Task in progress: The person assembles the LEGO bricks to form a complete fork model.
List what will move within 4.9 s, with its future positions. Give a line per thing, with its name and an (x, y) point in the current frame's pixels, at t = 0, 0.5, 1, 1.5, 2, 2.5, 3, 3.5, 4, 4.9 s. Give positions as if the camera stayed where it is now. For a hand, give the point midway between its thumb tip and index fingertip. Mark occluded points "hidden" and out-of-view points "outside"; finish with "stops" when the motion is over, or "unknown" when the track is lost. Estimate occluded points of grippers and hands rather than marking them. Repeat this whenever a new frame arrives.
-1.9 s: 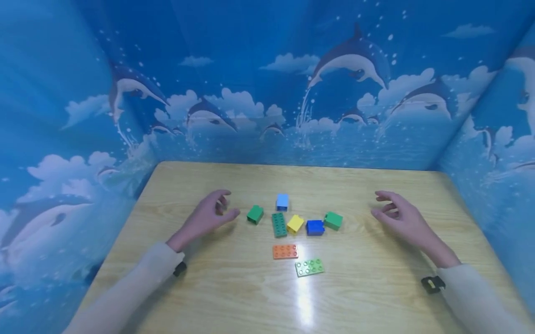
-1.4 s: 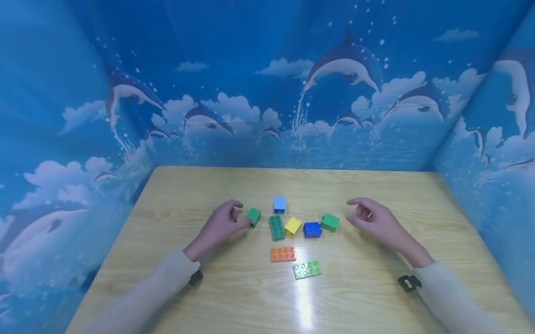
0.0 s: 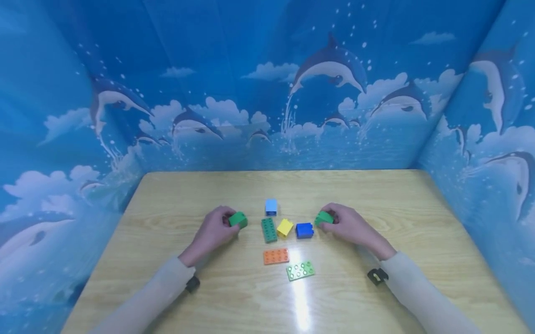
green square brick: (238, 220) (233, 222) (224, 223) stops
green square brick: (324, 219) (329, 219) (335, 214) (330, 211) (314, 211) (284, 210) (259, 215) (241, 217) (230, 214) (221, 214)
left hand: (236, 222) (232, 223) (223, 224) stops
right hand: (319, 221) (325, 221) (332, 214) (330, 210) (313, 212) (283, 211) (257, 215) (239, 216) (228, 215) (219, 213)

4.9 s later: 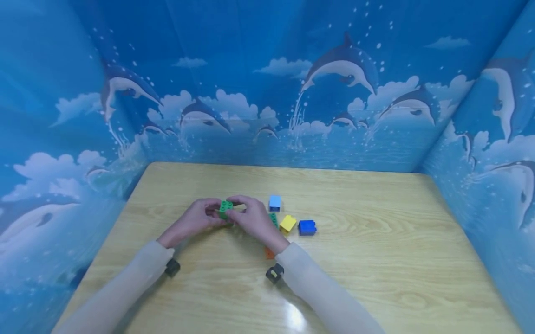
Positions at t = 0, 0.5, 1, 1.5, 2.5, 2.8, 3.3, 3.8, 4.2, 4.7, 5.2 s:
left hand: (228, 216) (226, 215) (226, 216) (223, 216) (252, 243) (263, 251) (272, 255) (267, 257) (266, 262) stops
right hand: (225, 206) (223, 207) (223, 207) (239, 201) (296, 243) (307, 261) (308, 270) (311, 268) (311, 265) (308, 262) (307, 262)

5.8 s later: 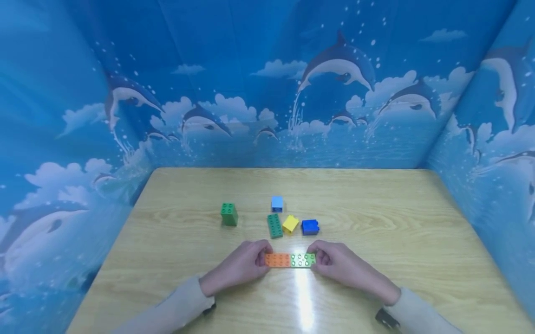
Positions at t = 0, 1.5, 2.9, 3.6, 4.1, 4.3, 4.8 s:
dark blue square brick: (310, 226) (310, 226) (317, 225) (317, 241) (314, 253) stops
right hand: (308, 261) (316, 227) (318, 225) (317, 240) (313, 254) (312, 256) (312, 259)

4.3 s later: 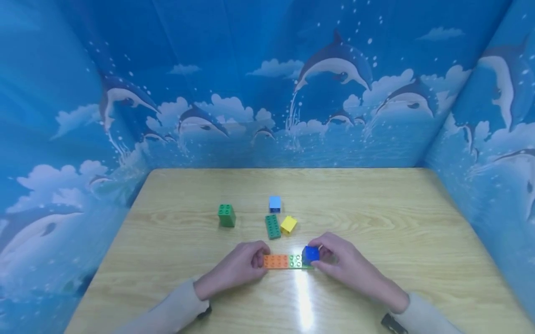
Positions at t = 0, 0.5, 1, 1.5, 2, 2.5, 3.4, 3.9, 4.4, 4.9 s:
yellow square brick: (288, 225) (288, 225) (288, 225) (288, 225) (288, 225) (288, 225) (287, 225) (290, 227) (295, 228) (293, 244)
right hand: (310, 257) (310, 260) (308, 259) (307, 260) (304, 229) (294, 221) (288, 224) (291, 222) (294, 225) (291, 245)

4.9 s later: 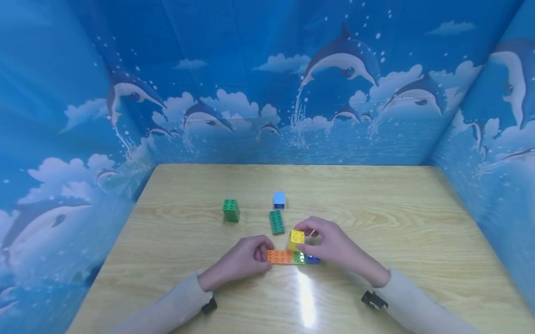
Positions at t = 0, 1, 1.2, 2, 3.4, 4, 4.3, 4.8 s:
yellow square brick: (297, 240) (295, 253) stops
left hand: (272, 260) (272, 260) (272, 260) (272, 258) (278, 198) stops
right hand: (295, 241) (294, 255) stops

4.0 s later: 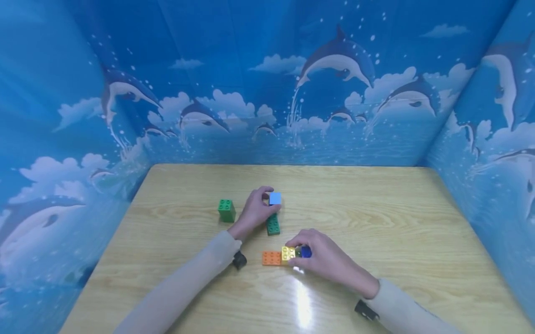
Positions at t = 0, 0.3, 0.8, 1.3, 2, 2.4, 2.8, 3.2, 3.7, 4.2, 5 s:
light blue square brick: (275, 200) (276, 200) (274, 197) (271, 201) (267, 227) (265, 247) (266, 252) stops
left hand: (276, 198) (276, 200) (273, 198) (272, 201) (267, 225) (267, 247) (269, 255) (273, 255) (273, 257) (274, 256) (276, 222)

